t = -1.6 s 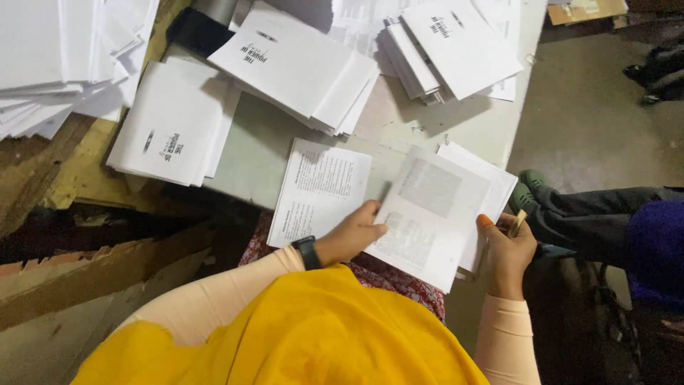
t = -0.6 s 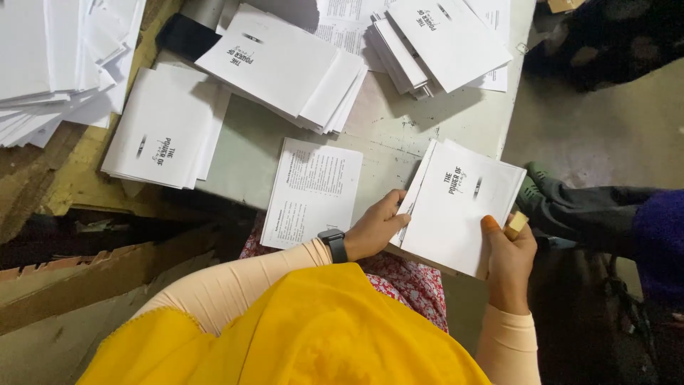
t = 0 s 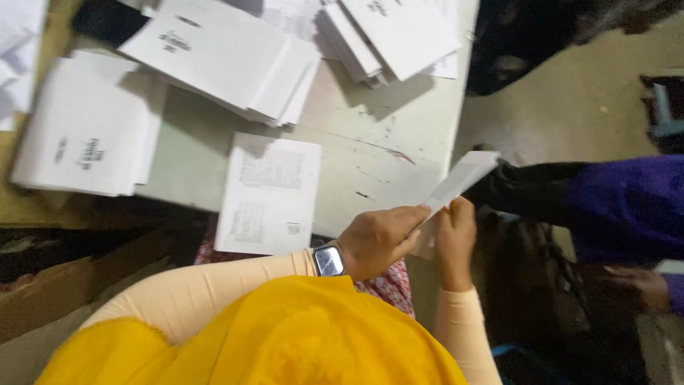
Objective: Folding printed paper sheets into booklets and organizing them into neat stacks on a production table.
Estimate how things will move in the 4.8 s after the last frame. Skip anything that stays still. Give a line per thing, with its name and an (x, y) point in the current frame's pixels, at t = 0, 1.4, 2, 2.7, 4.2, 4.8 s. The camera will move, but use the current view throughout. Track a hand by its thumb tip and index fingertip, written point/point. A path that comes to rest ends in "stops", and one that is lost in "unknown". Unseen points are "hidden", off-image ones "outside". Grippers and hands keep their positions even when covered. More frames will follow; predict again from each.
stack of folded booklets with title cover: (454, 190) (421, 179) (431, 179) stops
folded printed text sheet: (268, 195) (268, 195) (270, 195) (264, 198) (363, 182) (361, 178)
flat wooden folding stick: hidden hidden (310, 215) hidden (417, 210) (417, 205)
left hand: (419, 235)/(431, 215) (322, 209)/(334, 190) (221, 223)/(225, 227) (222, 229)/(224, 225) (329, 238)/(329, 220) (330, 225)/(330, 216)
right hand: (442, 207)/(450, 199) (441, 202)/(456, 187) (298, 226)/(304, 206) (290, 233)/(303, 208) (378, 215)/(388, 197) (382, 212)/(398, 234)

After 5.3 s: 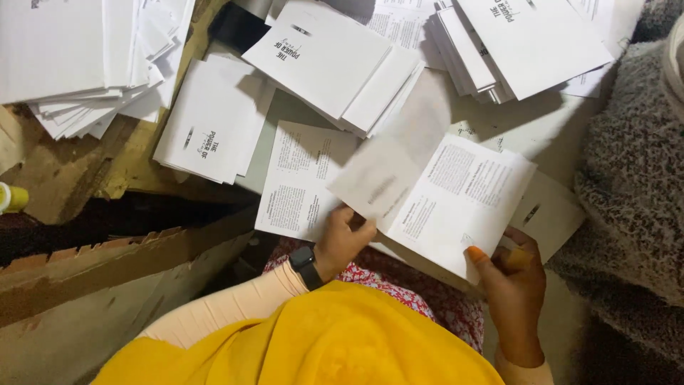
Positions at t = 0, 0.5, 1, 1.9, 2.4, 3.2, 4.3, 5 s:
folded printed text sheet: (444, 201) (423, 180) (415, 180) (456, 213) (461, 206) stops
flat wooden folding stick: (462, 255) (415, 261) (430, 170) (507, 254) (499, 229) stops
left hand: (376, 219)/(379, 206) (379, 215)/(372, 202) (376, 217)/(362, 234) (400, 236)/(426, 222) (405, 249)/(422, 226) (401, 246)/(418, 222) (408, 249)/(429, 236) (414, 252)/(429, 223)
right hand: (471, 251)/(500, 232) (411, 244)/(391, 215) (450, 164)/(431, 140) (469, 216)/(472, 229) (469, 234)/(483, 237) (464, 241)/(486, 234) (465, 241)/(489, 240) (465, 241)/(490, 241)

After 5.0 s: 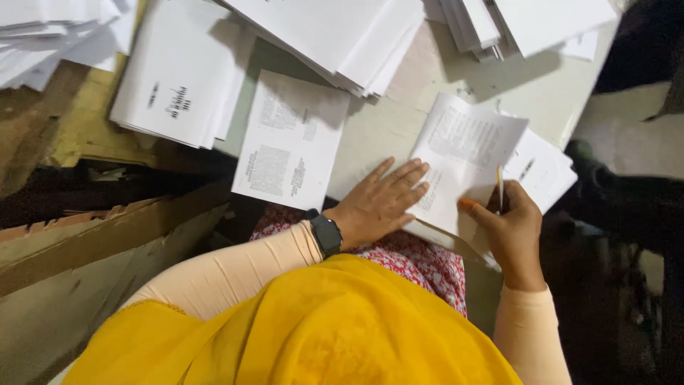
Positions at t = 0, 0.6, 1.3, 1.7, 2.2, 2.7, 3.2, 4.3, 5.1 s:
folded printed text sheet: (462, 166) (464, 163) (466, 163) (467, 163) (465, 165) (467, 164) (462, 165) (459, 156) (448, 152)
flat wooden folding stick: (500, 189) (501, 189) (504, 187) (499, 184) (498, 185) (497, 187) (525, 196) (473, 190) (405, 188)
left hand: (413, 215)/(429, 185) (417, 209)/(435, 188) (424, 209)/(434, 189) (425, 209)/(434, 190) (426, 209)/(432, 191) (426, 208)/(433, 190) (424, 208)/(433, 189) (431, 205)/(431, 192) (411, 202)/(410, 205)
right hand: (463, 203)/(487, 201) (458, 202)/(482, 197) (466, 201)/(490, 189) (464, 209)/(491, 183) (465, 210)/(490, 183) (462, 209)/(487, 185) (493, 206)/(511, 189) (468, 200)/(466, 191) (413, 191)/(394, 163)

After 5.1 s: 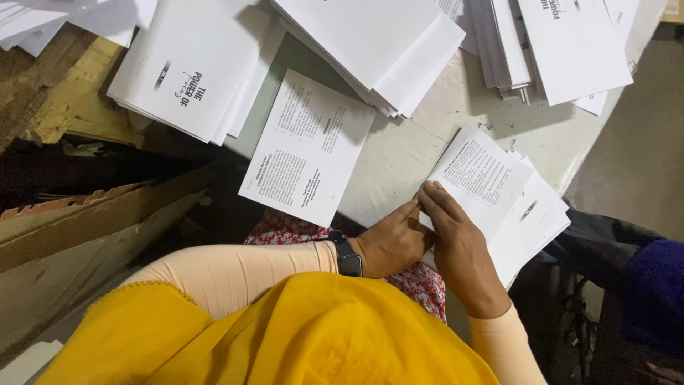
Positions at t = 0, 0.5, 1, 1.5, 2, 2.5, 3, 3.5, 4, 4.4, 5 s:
flat wooden folding stick: (426, 220) (445, 166) (430, 203) (425, 212) (401, 266) (453, 220) (421, 199) (447, 159) (479, 111) (474, 192) (429, 247)
left hand: (425, 231)/(423, 233) (432, 236)/(438, 226) (424, 237)/(423, 238) (425, 171)/(443, 168) (420, 220)/(445, 172) (414, 229)/(417, 201) (420, 225)/(418, 225) (413, 226)/(414, 223) (412, 230)/(411, 226) (424, 163)/(442, 161) (431, 191)/(451, 155)
right hand: (434, 224)/(419, 193) (463, 169)/(442, 145) (454, 214)/(423, 185) (449, 219)/(417, 193) (411, 259)/(390, 244) (465, 220)/(461, 201) (439, 199)/(438, 200) (460, 158)/(462, 162) (487, 108)/(498, 119) (453, 179)/(452, 177) (389, 254)/(391, 244)

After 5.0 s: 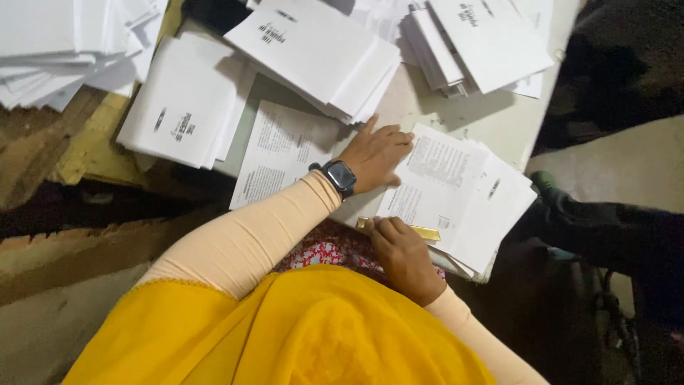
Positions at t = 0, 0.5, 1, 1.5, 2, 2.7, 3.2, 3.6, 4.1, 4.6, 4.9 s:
flat wooden folding stick: (400, 229) (417, 223) (411, 216) (422, 221) (420, 211) (409, 241) (387, 234) (416, 196) (403, 155) (427, 108) (442, 173)
left hand: (399, 183)/(410, 149) (384, 232)/(418, 145) (378, 233)/(416, 148) (377, 232)/(416, 146) (392, 183)/(414, 146) (376, 208)/(413, 142) (375, 223)/(415, 145) (371, 223)/(402, 162) (378, 213)/(370, 214) (379, 217)/(376, 212) (379, 222)/(379, 210)
right hand: (365, 241)/(366, 232) (419, 235)/(417, 229) (408, 219)/(406, 209) (404, 213)/(407, 202) (403, 201)/(399, 204) (383, 236)/(378, 228) (391, 239)/(383, 230) (418, 204)/(424, 195) (409, 158)/(412, 159) (429, 115)/(437, 115) (443, 179)/(450, 182)

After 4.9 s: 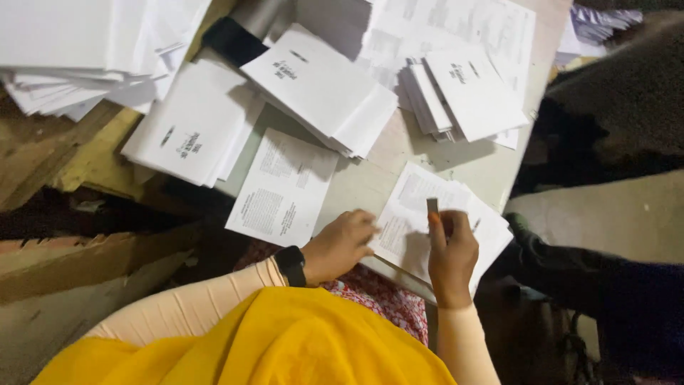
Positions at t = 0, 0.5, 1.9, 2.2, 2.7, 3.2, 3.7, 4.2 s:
stack of folded booklets with title cover: (479, 230) (479, 230) (541, 276) (507, 262) (481, 248) (471, 250) stops
folded printed text sheet: (415, 220) (428, 218) (443, 233) (460, 228) hidden hidden hidden hidden
flat wooden folding stick: (433, 210) (440, 233) (565, 310) (547, 290) (531, 271) (493, 271) (424, 271) (410, 268)
left hand: (373, 251)/(372, 239) (402, 228)/(393, 217) (415, 229)/(419, 228) (444, 237)/(448, 227) (404, 249)/(409, 233) (234, 218)/(234, 205) (246, 225)/(237, 206) (245, 225)/(237, 206)
right hand: (433, 215)/(440, 218) (442, 240)/(440, 241) (546, 292)/(539, 286) (521, 274)/(519, 270) (505, 263)/(512, 264) (565, 256)/(539, 256) (400, 275)/(395, 253) (385, 275)/(382, 253)

